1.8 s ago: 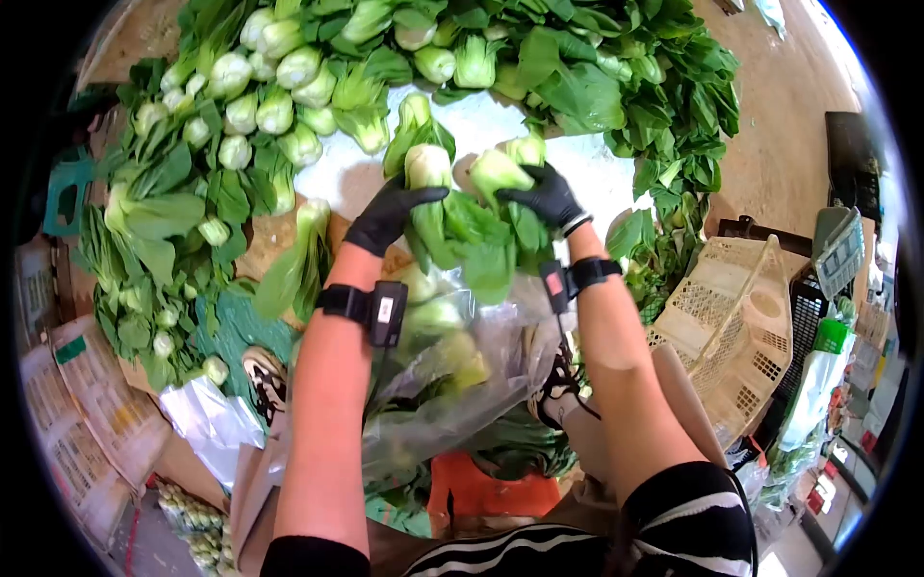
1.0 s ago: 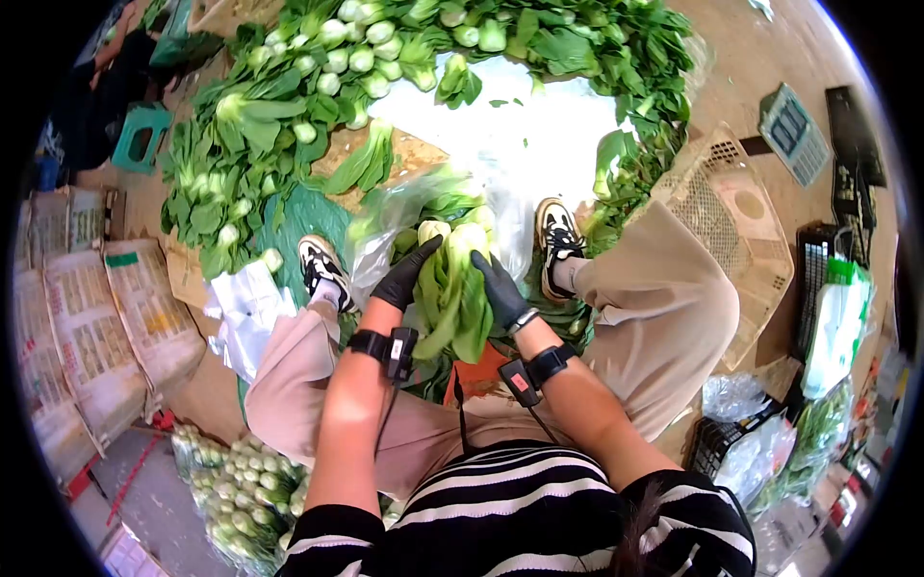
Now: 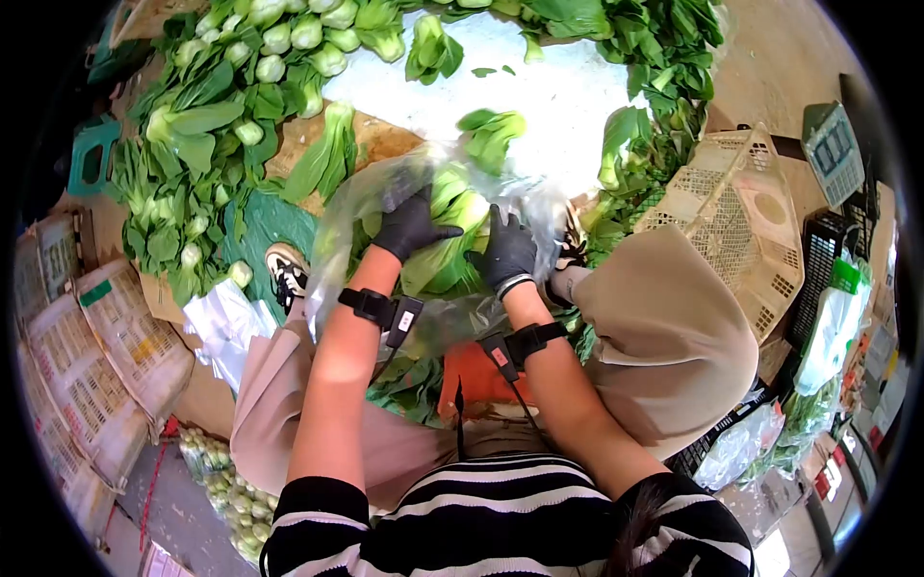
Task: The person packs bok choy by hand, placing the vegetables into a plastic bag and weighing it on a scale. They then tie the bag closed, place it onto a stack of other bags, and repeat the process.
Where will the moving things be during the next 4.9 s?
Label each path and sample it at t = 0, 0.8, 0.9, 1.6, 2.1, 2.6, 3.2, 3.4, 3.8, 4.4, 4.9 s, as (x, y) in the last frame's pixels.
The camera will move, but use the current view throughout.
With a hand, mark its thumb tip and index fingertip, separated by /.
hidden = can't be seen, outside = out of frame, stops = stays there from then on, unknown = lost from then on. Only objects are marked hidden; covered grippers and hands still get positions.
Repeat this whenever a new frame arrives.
clear plastic bag: (433, 252) (411, 283) (416, 287) (429, 287) (451, 234) stops
bunch of bok choy: hidden hidden hidden hidden hidden hidden hidden hidden hidden (444, 59) (485, 66)
left hand: (454, 226)/(424, 165) (445, 249)/(438, 185) (445, 258)/(435, 196) (472, 275)/(465, 235) (274, 151)/(288, 147) (340, 172)/(327, 170) (359, 131)/(355, 130) (320, 103)/(302, 106) (383, 122)/(376, 111) (394, 54)/(407, 35) (413, 47)/(424, 35)
right hand: (468, 248)/(493, 208) (534, 227)/(521, 234) (561, 234)/(541, 238) (550, 267)/(522, 256) (532, 123)/(534, 114) (516, 121)/(494, 134) (372, 34)/(368, 22) (378, 54)/(387, 44) (395, 54)/(387, 43) (413, 53)/(440, 31) (463, 57)/(472, 52)

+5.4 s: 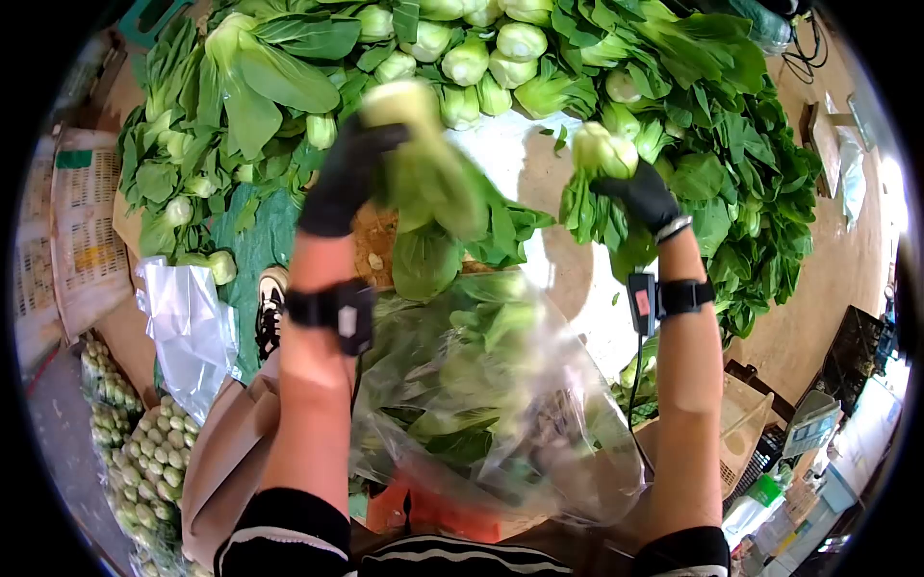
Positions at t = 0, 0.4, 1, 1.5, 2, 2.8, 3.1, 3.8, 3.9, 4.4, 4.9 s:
clear plastic bag: (484, 397) (484, 397) (484, 397) (484, 397) (484, 397) (484, 397) (484, 397) (484, 397) (484, 397) (484, 397) (443, 388)
bunch of bok choy: (601, 188) (443, 217) (368, 459) (468, 462) (398, 401) (408, 385) (401, 395) (389, 389) (397, 387) (412, 376) (390, 391)
left hand: (408, 125)/(416, 104) (421, 191)/(390, 182) (245, 465)/(215, 381) (438, 448)/(457, 441) (399, 396)/(392, 386) (415, 402)/(403, 386) (399, 422)/(385, 404) (392, 412)/(356, 377) (406, 424)/(395, 391) (416, 413)/(411, 381) (331, 337)/(316, 315)
right hand: (596, 180)/(599, 147) (450, 178)/(457, 154) (555, 456)/(539, 388) (449, 465)/(447, 425) (395, 384)/(365, 361) (385, 391)/(354, 363) (409, 396)/(378, 374) (393, 340)/(392, 311) (388, 340)/(386, 313) (404, 337)/(381, 291) (367, 344)/(379, 290)

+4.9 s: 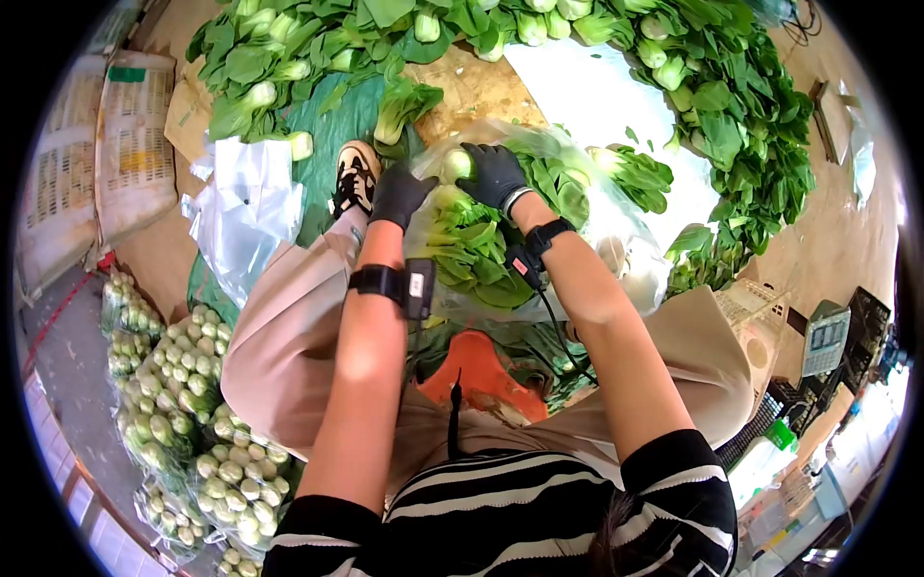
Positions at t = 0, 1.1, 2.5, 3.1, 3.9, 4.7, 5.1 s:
bunch of bok choy: hidden (662, 166) (543, 79) (560, 86) (518, 34) (551, 303) (552, 253)
left hand: (423, 174)/(410, 158) (400, 178)/(405, 149) outside (470, 38)/outside outside (614, 235)/(602, 238) (583, 243)/(617, 194)
right hand: (454, 183)/(468, 141) (517, 177)/(502, 151) (537, 73)/(564, 52) (563, 71)/(551, 64) (530, 49)/(514, 11) (578, 281)/(567, 256) (553, 254)/(569, 274)

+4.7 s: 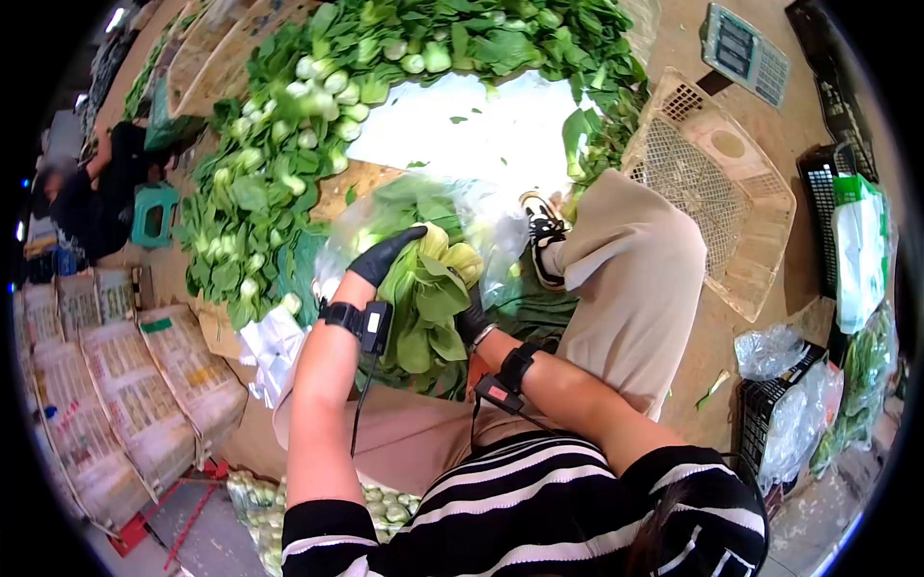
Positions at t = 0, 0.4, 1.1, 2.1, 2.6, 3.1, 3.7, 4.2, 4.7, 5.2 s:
clear plastic bag: (426, 238) (426, 238) (426, 238) (441, 270) (435, 292) stops
bunch of bok choy: (429, 296) (456, 261) (463, 265) (451, 269) (451, 269) hidden hidden hidden hidden hidden
bunch of bok choy: hidden hidden hidden hidden hidden (265, 211) (261, 236) (273, 247) (287, 235) (281, 238)
small bok choy head: hidden hidden hidden (356, 244) (356, 244) (356, 244) (356, 244) (356, 244) (350, 236) (352, 190)
left hand: (421, 224)/(434, 229) (472, 235)/(463, 184) (467, 263)/(458, 198) (371, 378)/(360, 361) (355, 370)/(357, 348) (284, 216)/(285, 211) (263, 235)/(256, 225) (280, 251)/(268, 239) (300, 235)/(283, 219) (290, 251)/(278, 223)
right hand: (446, 267)/(447, 256) (464, 260)/(501, 261) (490, 218)/(516, 197) (503, 202)/(502, 209) (448, 211)/(441, 178) (382, 235)/(387, 220) (288, 205)/(285, 204) (301, 214)/(300, 196) (369, 243)/(381, 229) (366, 195)/(374, 179)

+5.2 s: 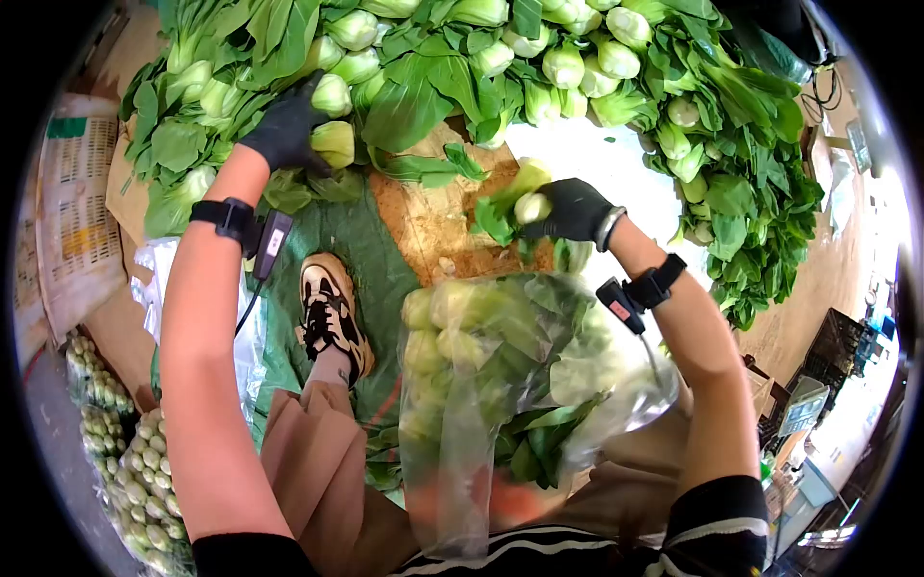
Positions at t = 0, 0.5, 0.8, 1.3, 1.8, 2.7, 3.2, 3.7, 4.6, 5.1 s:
bunch of bok choy: (318, 133) (334, 131) (332, 144) outside outside (481, 476) (481, 421) (477, 431) (484, 427) (495, 431)
small bok choy head: (513, 195) (494, 112) hidden hidden hidden hidden hidden hidden hidden hidden
left hand: (317, 167)/(334, 102) (352, 163)/(339, 107) (344, 182)/(343, 105) unknown
right hand: (527, 226)/(540, 204) (494, 180)/(524, 172) (492, 234)/(497, 173) unknown

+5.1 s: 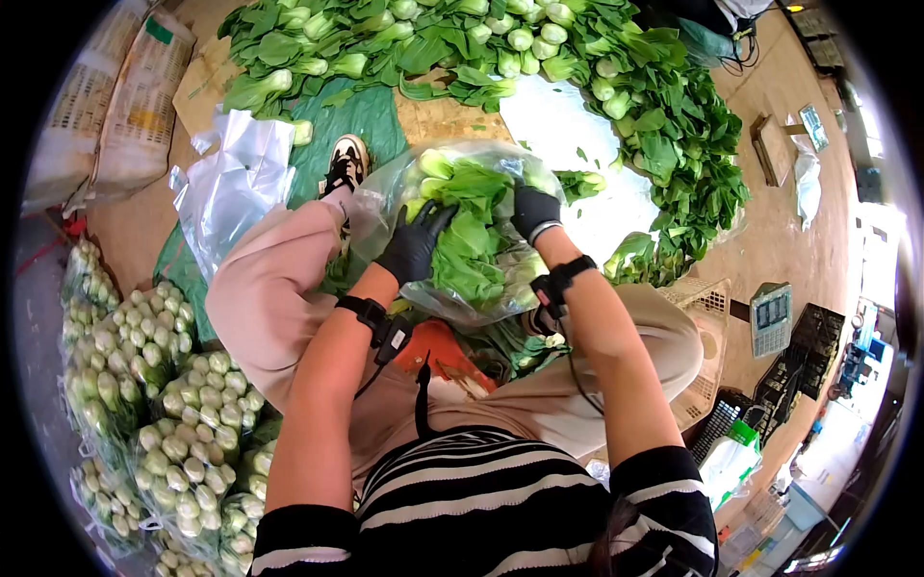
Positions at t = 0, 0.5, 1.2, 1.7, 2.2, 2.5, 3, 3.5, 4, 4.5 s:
clear plastic bag: (459, 231) (484, 233) (498, 211) (498, 211) (495, 203) (508, 195) (491, 184) (499, 190) stops
bunch of bok choy: (459, 219) (464, 228) (458, 202) (450, 204) (448, 202) (451, 207) (466, 195) stops
bok choy head: (580, 185) (580, 185) (580, 185) (580, 185) (580, 185) (580, 185) (580, 185) (572, 162) (573, 123) (573, 123)
bok choy head: hidden hidden hidden (487, 70) (487, 70) (487, 70) (487, 70) (501, 56) (500, 57) (528, 39)
left hand: (428, 254)/(450, 205) (435, 267)/(471, 206) (463, 228)/(470, 197) (379, 161)/(346, 122) (390, 153)/(409, 155) (391, 153)/(398, 125) (373, 139)/(383, 119) (521, 62)/(518, 46) (511, 66)/(509, 46) (528, 42)/(537, 28)
right hand: (514, 205)/(519, 181) (602, 243)/(586, 236) (532, 258)/(564, 213) (444, 226)/(453, 186) (454, 200)/(449, 188) (444, 216)/(464, 174) (533, 121)/(524, 100) (584, 149)/(598, 159) outside (555, 11)/outside

